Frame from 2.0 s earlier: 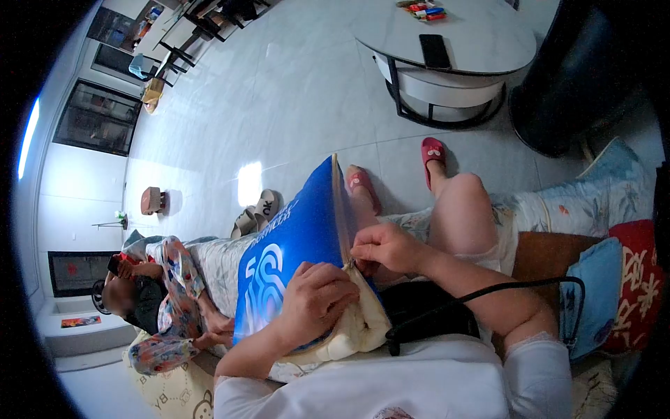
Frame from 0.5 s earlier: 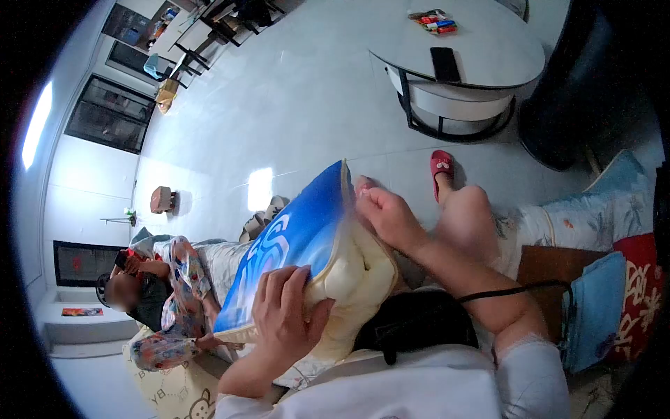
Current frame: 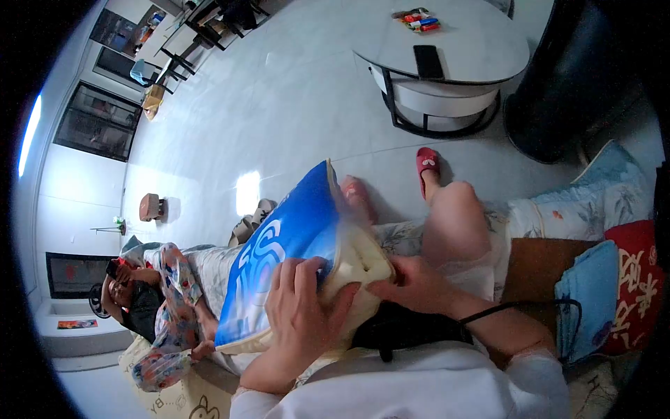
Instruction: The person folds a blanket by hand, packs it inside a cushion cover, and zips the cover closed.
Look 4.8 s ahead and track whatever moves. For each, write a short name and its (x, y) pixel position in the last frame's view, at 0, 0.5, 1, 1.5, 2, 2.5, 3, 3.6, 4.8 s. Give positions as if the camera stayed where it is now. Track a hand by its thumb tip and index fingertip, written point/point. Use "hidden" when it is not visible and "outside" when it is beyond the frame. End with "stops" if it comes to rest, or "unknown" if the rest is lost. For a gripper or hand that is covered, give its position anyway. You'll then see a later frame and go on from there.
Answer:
blue zippered cushion cover with cream blanket lining: (301, 260) (296, 253) (277, 258) (252, 292) (371, 266) (374, 262) (385, 261) (387, 261) (331, 292)
left hand: (346, 289)/(325, 266) (350, 282)/(327, 268) (302, 292)/(291, 272) (172, 351)/(136, 329) (269, 316)/(251, 271) (340, 297)/(318, 279) (351, 291)/(333, 280) (330, 283)/(316, 279) (209, 268)/(215, 264)
right hand: (371, 286)/(373, 272) (346, 266)/(344, 260) (346, 233)/(331, 201) (386, 349)/(218, 186) (378, 319)/(353, 250) (347, 301)/(358, 262) (369, 303)/(354, 252) (357, 297)/(352, 261) (316, 316)/(284, 247)

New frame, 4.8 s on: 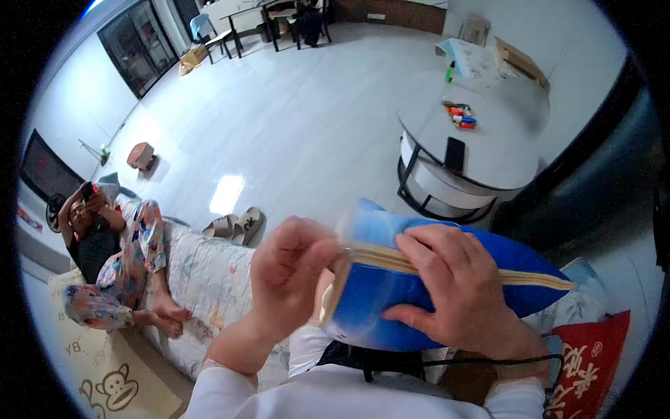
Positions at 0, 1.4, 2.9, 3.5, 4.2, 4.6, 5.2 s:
blue zippered cushion cover with cream blanket lining: (434, 281) (331, 264) (322, 263) (329, 260) (329, 268) (331, 267) (326, 276)
left hand: (332, 245)/(330, 245) (372, 299)/(353, 269) (371, 281)/(366, 284) (348, 280)/(357, 270) (394, 251)/(388, 255) (396, 247)/(388, 253) (394, 226)/(376, 231)
right hand: (395, 304)/(409, 250) (384, 286)/(392, 268) (392, 262)/(384, 266) (381, 271)/(383, 270) (404, 262)/(400, 260) stops

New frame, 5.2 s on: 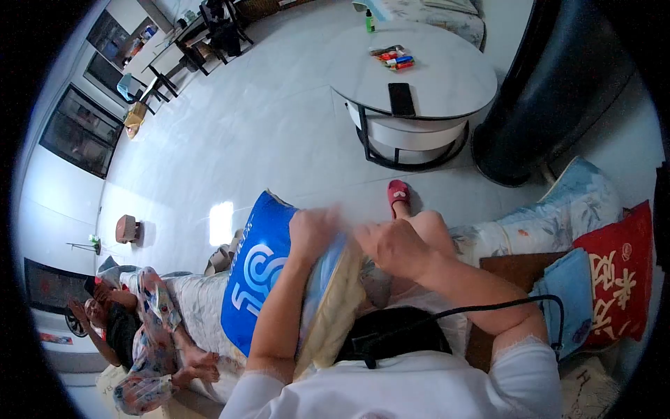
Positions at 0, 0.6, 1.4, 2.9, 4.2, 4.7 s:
blue zippered cushion cover with cream blanket lining: (291, 283) (284, 283) (251, 267) (280, 294) (272, 287) (276, 293)
left hand: (341, 205)/(329, 216) (329, 244)/(337, 230) (257, 186)/(261, 180) (288, 275)/(287, 287) (303, 283)/(294, 289) (314, 303)/(308, 303)
right hand: (366, 242)/(365, 235) (351, 242)/(354, 237) (307, 221)/(308, 210) (310, 284)/(300, 249) (304, 287)/(307, 296) (314, 269)/(309, 256)

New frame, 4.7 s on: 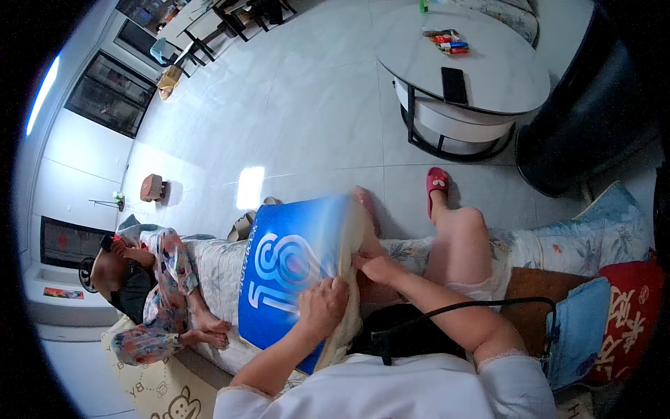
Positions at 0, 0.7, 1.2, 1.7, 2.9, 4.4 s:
blue zippered cushion cover with cream blanket lining: (304, 274) (301, 264) (341, 234) (334, 225) (389, 284) (409, 289)
left hand: (342, 290)/(336, 290) (350, 276)/(346, 278) (364, 292)/(361, 264) (332, 273)/(332, 259) (418, 310)/(417, 276) (405, 295)/(409, 286)
right hand: (347, 254)/(344, 239) (340, 249)/(351, 262) (372, 266)/(367, 268) (376, 288)/(374, 283) (434, 289)/(436, 227) (416, 317)/(412, 262)

